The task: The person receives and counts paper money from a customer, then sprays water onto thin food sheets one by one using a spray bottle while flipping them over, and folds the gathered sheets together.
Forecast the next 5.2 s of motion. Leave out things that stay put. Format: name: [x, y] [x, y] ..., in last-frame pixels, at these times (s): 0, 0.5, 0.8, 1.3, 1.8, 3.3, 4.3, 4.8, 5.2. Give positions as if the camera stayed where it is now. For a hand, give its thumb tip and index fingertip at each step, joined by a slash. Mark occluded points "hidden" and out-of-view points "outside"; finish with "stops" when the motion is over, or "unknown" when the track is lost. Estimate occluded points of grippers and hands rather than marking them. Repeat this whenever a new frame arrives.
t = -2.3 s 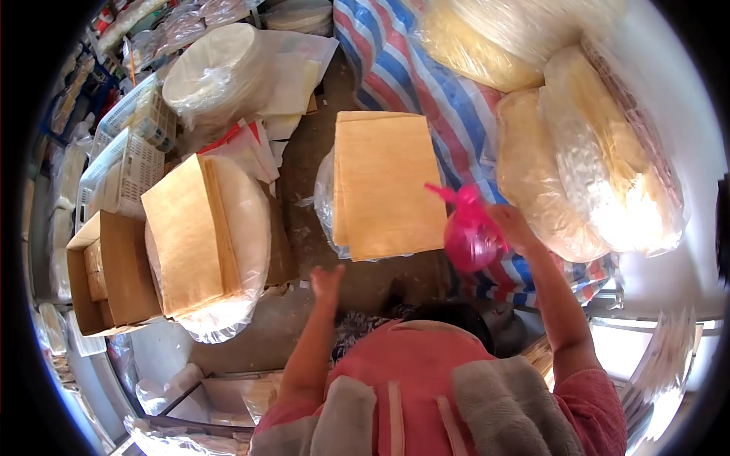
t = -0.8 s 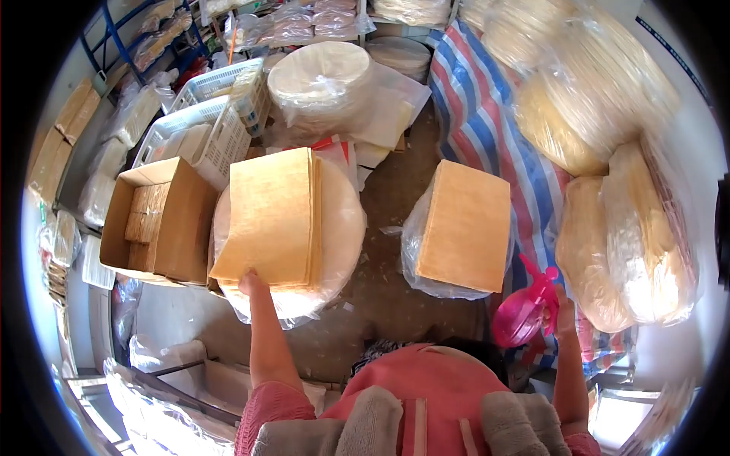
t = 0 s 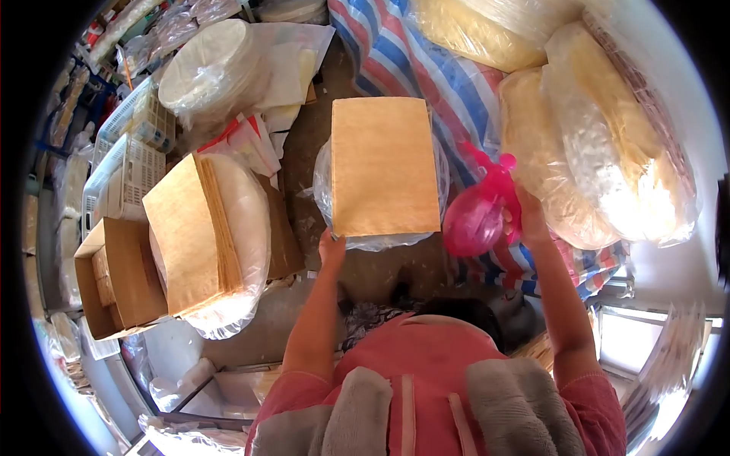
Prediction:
pink spray bottle: [479, 214] [487, 244] [485, 232] [501, 267] [501, 266] [456, 253] [458, 186] [456, 184] [449, 190]
thin tan sheet: [384, 166] [384, 166] [386, 166] [384, 167] [384, 167] [395, 163] [399, 153] [410, 159] [408, 161]
left hand: [341, 238]/[332, 226] [345, 228]/[338, 228] [349, 218]/[349, 219] [341, 226]/[333, 224] [340, 221]/[334, 223] [395, 207]/[401, 188] [426, 254]/[419, 229] [441, 169]/[409, 156] [419, 173]/[401, 166]
right hand: [519, 182]/[505, 199] [495, 220]/[495, 240] [508, 220]/[503, 240] [517, 248]/[509, 262] [517, 249]/[509, 263] [456, 247]/[454, 260] [450, 182]/[451, 175] [436, 196]/[440, 177] [432, 190]/[436, 183]

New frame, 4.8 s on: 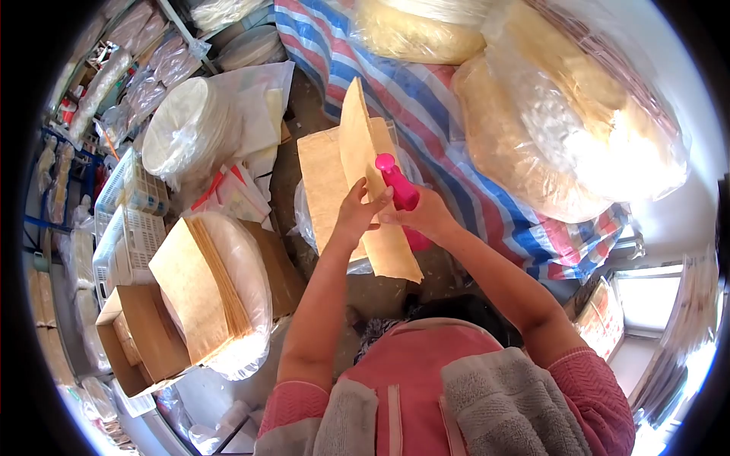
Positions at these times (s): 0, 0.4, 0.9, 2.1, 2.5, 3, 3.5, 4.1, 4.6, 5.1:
pink spray bottle: [406, 201] [401, 209] [380, 198] [364, 171] [356, 188] [375, 254] [409, 260] [323, 286] [332, 317] [362, 302]
thin tan sheet: [371, 182] [369, 185] [358, 183] [346, 185] [322, 204] [348, 217] [339, 219] [242, 252] [190, 297] [195, 290]
left hand: [389, 190]/[364, 182] [371, 198]/[359, 193] [351, 147]/[334, 153] [325, 145]/[333, 147] [314, 255]/[313, 228] [309, 281]/[309, 280] [332, 275]/[331, 272] [232, 310]/[226, 303] [200, 343]/[201, 344] [204, 343]/[209, 343]
right hand: [386, 218]/[391, 197] [380, 213]/[387, 205] [362, 181]/[376, 185] [346, 160]/[356, 160] [384, 161]/[384, 183] [398, 222]/[413, 234] [427, 222]/[444, 240] [377, 211]/[382, 238] [390, 238]/[387, 259] [417, 235]/[414, 252]

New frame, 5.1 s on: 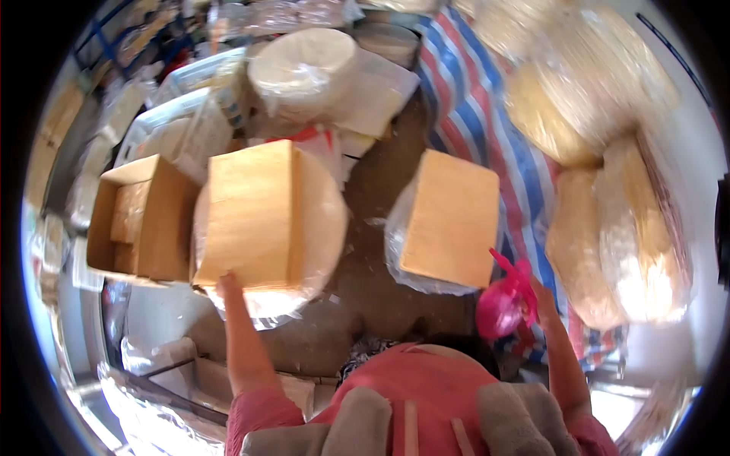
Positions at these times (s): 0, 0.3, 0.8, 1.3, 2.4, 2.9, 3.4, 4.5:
pink spray bottle: [505, 303] [511, 298] [541, 287] [536, 292] [614, 337] [611, 343] stops
bundle of tan sheets: [452, 219] [452, 219] [452, 219] [452, 219] [453, 220] [456, 218] [469, 196] [479, 208]
left hand: [223, 270]/[227, 273] [267, 267]/[244, 261] [412, 265]/[404, 256] [403, 259]/[395, 256] [412, 259]/[398, 257] [416, 257]/[405, 255] [453, 244]/[438, 241] [479, 215]/[474, 200]
right hand: [534, 276]/[521, 288] [518, 273]/[516, 285] [562, 266]/[552, 281] [564, 282]/[550, 291] [643, 345]/[636, 338] [551, 304]/[551, 300] [443, 205]/[463, 175] [504, 203]/[514, 188]

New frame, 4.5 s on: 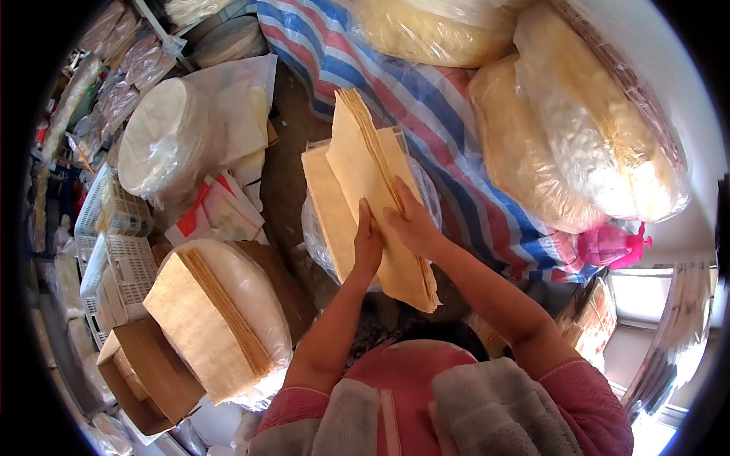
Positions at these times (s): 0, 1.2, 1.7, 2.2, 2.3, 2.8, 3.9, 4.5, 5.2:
bundle of tan sheets: [380, 199] [372, 218] [365, 224] [365, 232] [366, 229] [367, 226] stops
left hand: [378, 220]/[365, 201] [397, 244]/[393, 231] [376, 250]/[377, 235] [397, 268]/[379, 233] [398, 267]/[381, 230] [390, 260]/[383, 231] [392, 251]/[380, 219] [400, 259]/[352, 215] [396, 246]/[355, 213]
right hand: [390, 211]/[397, 175] [389, 237]/[375, 216] [390, 285]/[376, 227] [401, 286]/[381, 245] [403, 280]/[385, 245] [400, 269]/[386, 232] [397, 250]/[401, 242] [410, 281]/[419, 271] [403, 250]/[409, 244]

